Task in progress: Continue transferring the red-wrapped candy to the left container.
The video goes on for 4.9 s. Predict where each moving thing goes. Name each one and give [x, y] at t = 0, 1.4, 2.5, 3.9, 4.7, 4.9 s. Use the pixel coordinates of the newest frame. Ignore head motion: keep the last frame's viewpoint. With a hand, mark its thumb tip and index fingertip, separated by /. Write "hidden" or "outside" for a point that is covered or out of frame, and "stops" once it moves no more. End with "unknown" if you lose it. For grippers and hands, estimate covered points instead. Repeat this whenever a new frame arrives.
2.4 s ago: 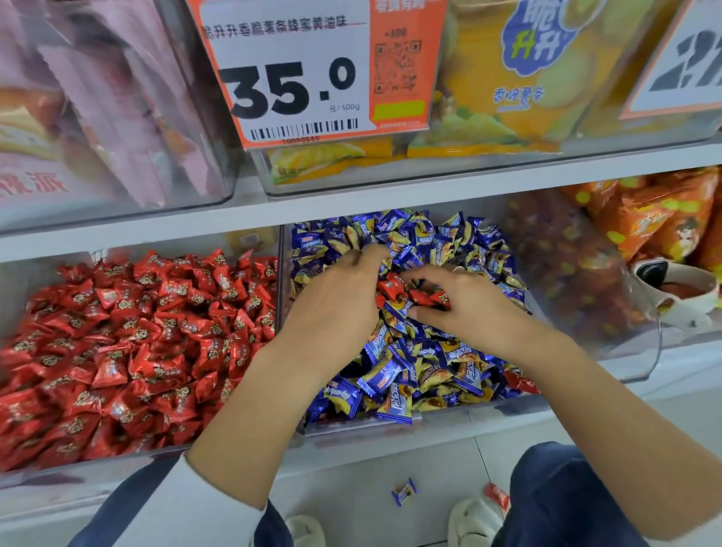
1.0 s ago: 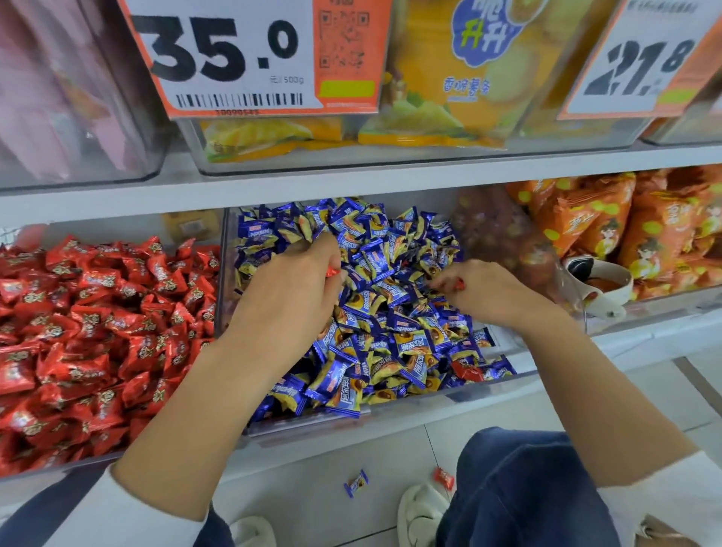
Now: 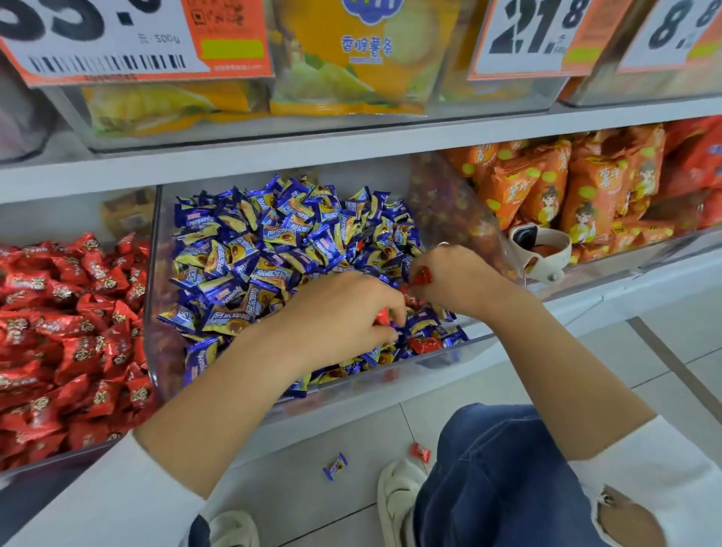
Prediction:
left hand: [404, 328]/[409, 316] outside [167, 287]/[161, 229] [171, 285]/[154, 232] [169, 289]/[152, 234] [170, 287]/[159, 243]
right hand: [401, 284]/[409, 280] outside [362, 302]/[350, 277] [325, 299]/[333, 273] [287, 298]/[280, 263] [305, 280]/[313, 249]

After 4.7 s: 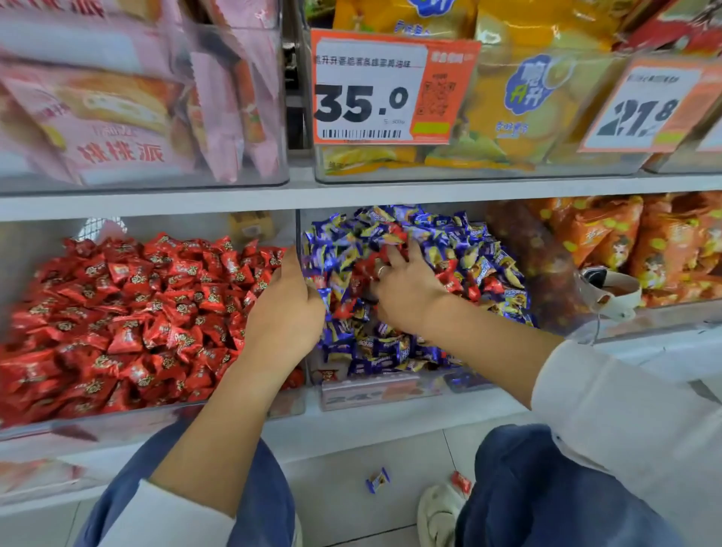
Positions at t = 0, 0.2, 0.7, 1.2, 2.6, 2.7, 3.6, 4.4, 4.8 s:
handful of red-wrapped candies: hidden hidden hidden hidden [398, 295] [397, 293] [381, 269] [395, 287] [404, 291]
handful of red-wrapped candies: hidden hidden hidden hidden hidden hidden hidden [523, 264] [492, 295]
left hand: [306, 284]/[295, 241] [306, 283]/[298, 248] [309, 283]/[292, 239] [307, 280]/[287, 234] [436, 309]/[399, 276] [436, 309]/[398, 279] [395, 280]/[403, 253] [401, 286]/[395, 277] [416, 298]/[413, 253]
right hand: [378, 306]/[371, 277] [402, 291]/[404, 268] [323, 328]/[315, 307] [351, 291]/[341, 257] [444, 281]/[423, 253] [441, 274]/[425, 250] [519, 280]/[510, 281] [509, 254]/[542, 287] [476, 293]/[457, 259]

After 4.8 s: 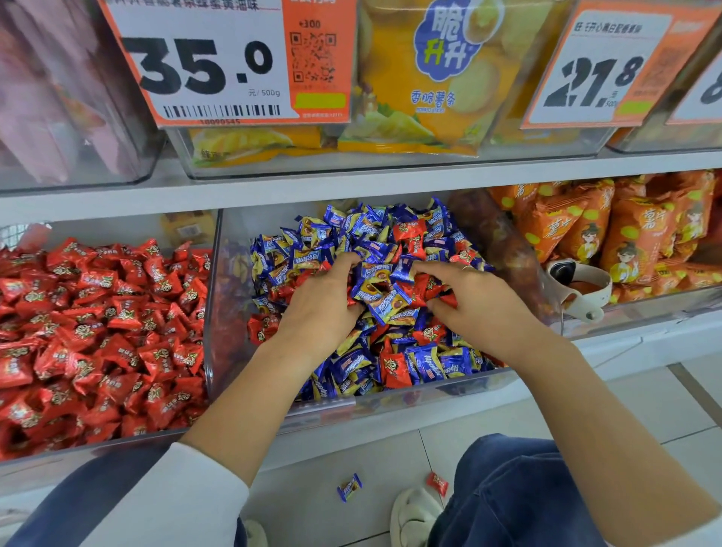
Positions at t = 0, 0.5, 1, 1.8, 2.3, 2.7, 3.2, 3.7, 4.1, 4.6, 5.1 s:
handful of red-wrapped candies: [351, 295] [337, 290] [345, 301] [387, 285] [366, 282] [124, 302] hidden hidden hidden hidden hidden
handful of red-wrapped candies: [447, 298] [419, 306] [416, 290] [495, 253] [460, 255] [281, 282] hidden hidden hidden hidden hidden
left hand: [364, 304]/[360, 252] [346, 289]/[343, 270] [360, 308]/[345, 275] [386, 299]/[393, 248] [376, 276]/[372, 270] [145, 292]/[137, 289] outside [237, 261]/[262, 252] [332, 270]/[294, 277] [396, 314]/[388, 246] [331, 319]/[346, 276]
right hand: [429, 296]/[408, 258] [400, 310]/[384, 260] [399, 287]/[399, 276] [474, 249]/[486, 242] [443, 249]/[450, 230] [246, 288]/[246, 266] [97, 306]/[82, 276] [398, 253]/[386, 247] [384, 266]/[383, 231] [407, 300]/[390, 246] [416, 299]/[420, 278]

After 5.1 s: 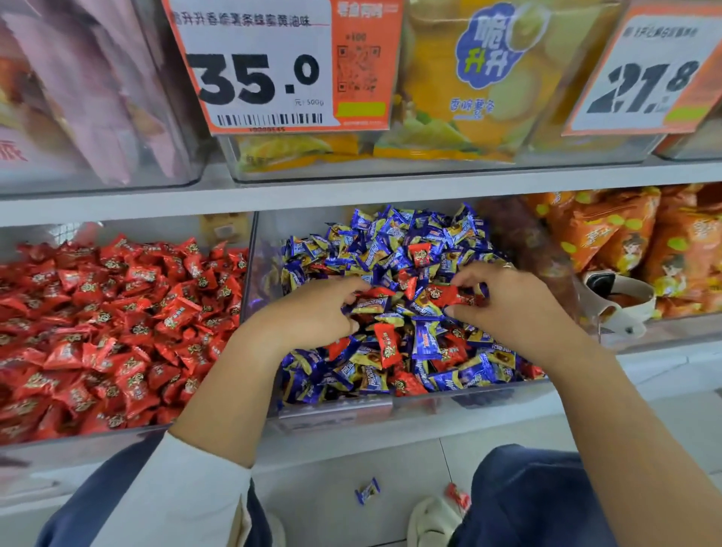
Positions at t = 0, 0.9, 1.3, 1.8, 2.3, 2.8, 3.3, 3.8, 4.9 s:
handful of red-wrapped candies: [359, 302] [349, 259] [340, 259] [328, 258] [337, 276] [347, 295] [358, 314] [396, 358] [374, 347]
handful of red-wrapped candies: [453, 295] [447, 287] [440, 283] [431, 277] [422, 271] [394, 340] [514, 288] [476, 343] [439, 344]
left hand: [358, 321]/[374, 280] [331, 248]/[338, 249] [359, 274]/[333, 291] [345, 255]/[332, 261] [336, 307]/[331, 308] [324, 348]/[317, 324] [371, 316]/[344, 321] [420, 385]/[401, 361] [382, 359]/[366, 354]
right hand: [444, 305]/[448, 284] [429, 290]/[448, 293] [446, 257]/[447, 256] [396, 276]/[413, 281] [410, 280]/[413, 260] [367, 361]/[356, 311] [467, 289]/[500, 307] [455, 350]/[435, 310] [408, 361]/[437, 352]

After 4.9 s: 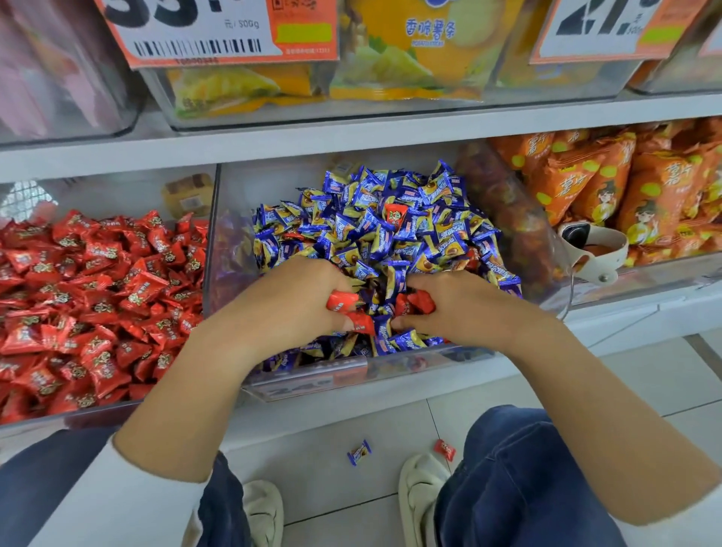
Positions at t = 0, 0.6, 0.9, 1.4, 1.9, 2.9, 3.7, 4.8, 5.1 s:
handful of red-wrapped candies: [350, 310] [228, 238] [87, 269] hidden hidden hidden hidden hidden hidden
handful of red-wrapped candies: [415, 303] [414, 244] [243, 247] hidden hidden hidden hidden hidden hidden
left hand: [358, 321]/[342, 317] [264, 254]/[258, 233] [114, 281]/[109, 272] [61, 228]/[73, 217] [229, 225]/[230, 257] [232, 227]/[235, 247] [231, 227]/[231, 234] [324, 254]/[338, 236] [368, 297]/[359, 267]
right hand: [386, 322]/[414, 311] [383, 271]/[387, 259] [205, 271]/[203, 254] [167, 269]/[148, 260] [286, 288]/[277, 246] [379, 268]/[357, 247] [259, 286]/[262, 271] [425, 249]/[420, 238] [415, 231]/[408, 222]

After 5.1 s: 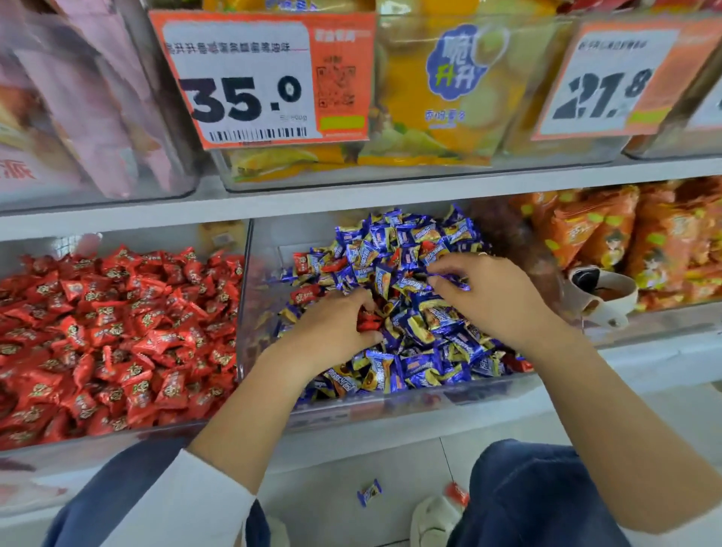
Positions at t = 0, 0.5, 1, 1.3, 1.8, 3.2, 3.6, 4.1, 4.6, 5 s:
handful of red-wrapped candies: [368, 320] [363, 319] [333, 274] [373, 266] [364, 273] [257, 294] [203, 282] [138, 301] hidden hidden
handful of red-wrapped candies: hidden hidden [436, 253] [429, 261] [427, 228] [328, 253] [313, 258] [204, 277] hidden hidden
left hand: [385, 334]/[376, 304] [364, 327]/[370, 314] [341, 277]/[348, 261] [380, 264]/[388, 254] [353, 282]/[356, 264] [279, 300]/[273, 283] [226, 290]/[215, 270] [166, 296]/[165, 279] [147, 277]/[166, 271] [270, 296]/[277, 263]
right hand: [430, 274]/[423, 264] [438, 260]/[426, 243] [438, 259]/[468, 282] [434, 265]/[412, 241] [424, 231]/[421, 224] [331, 248]/[325, 244] [307, 259]/[304, 251] [171, 283]/[154, 279] [235, 280]/[218, 274] [285, 310]/[285, 250]

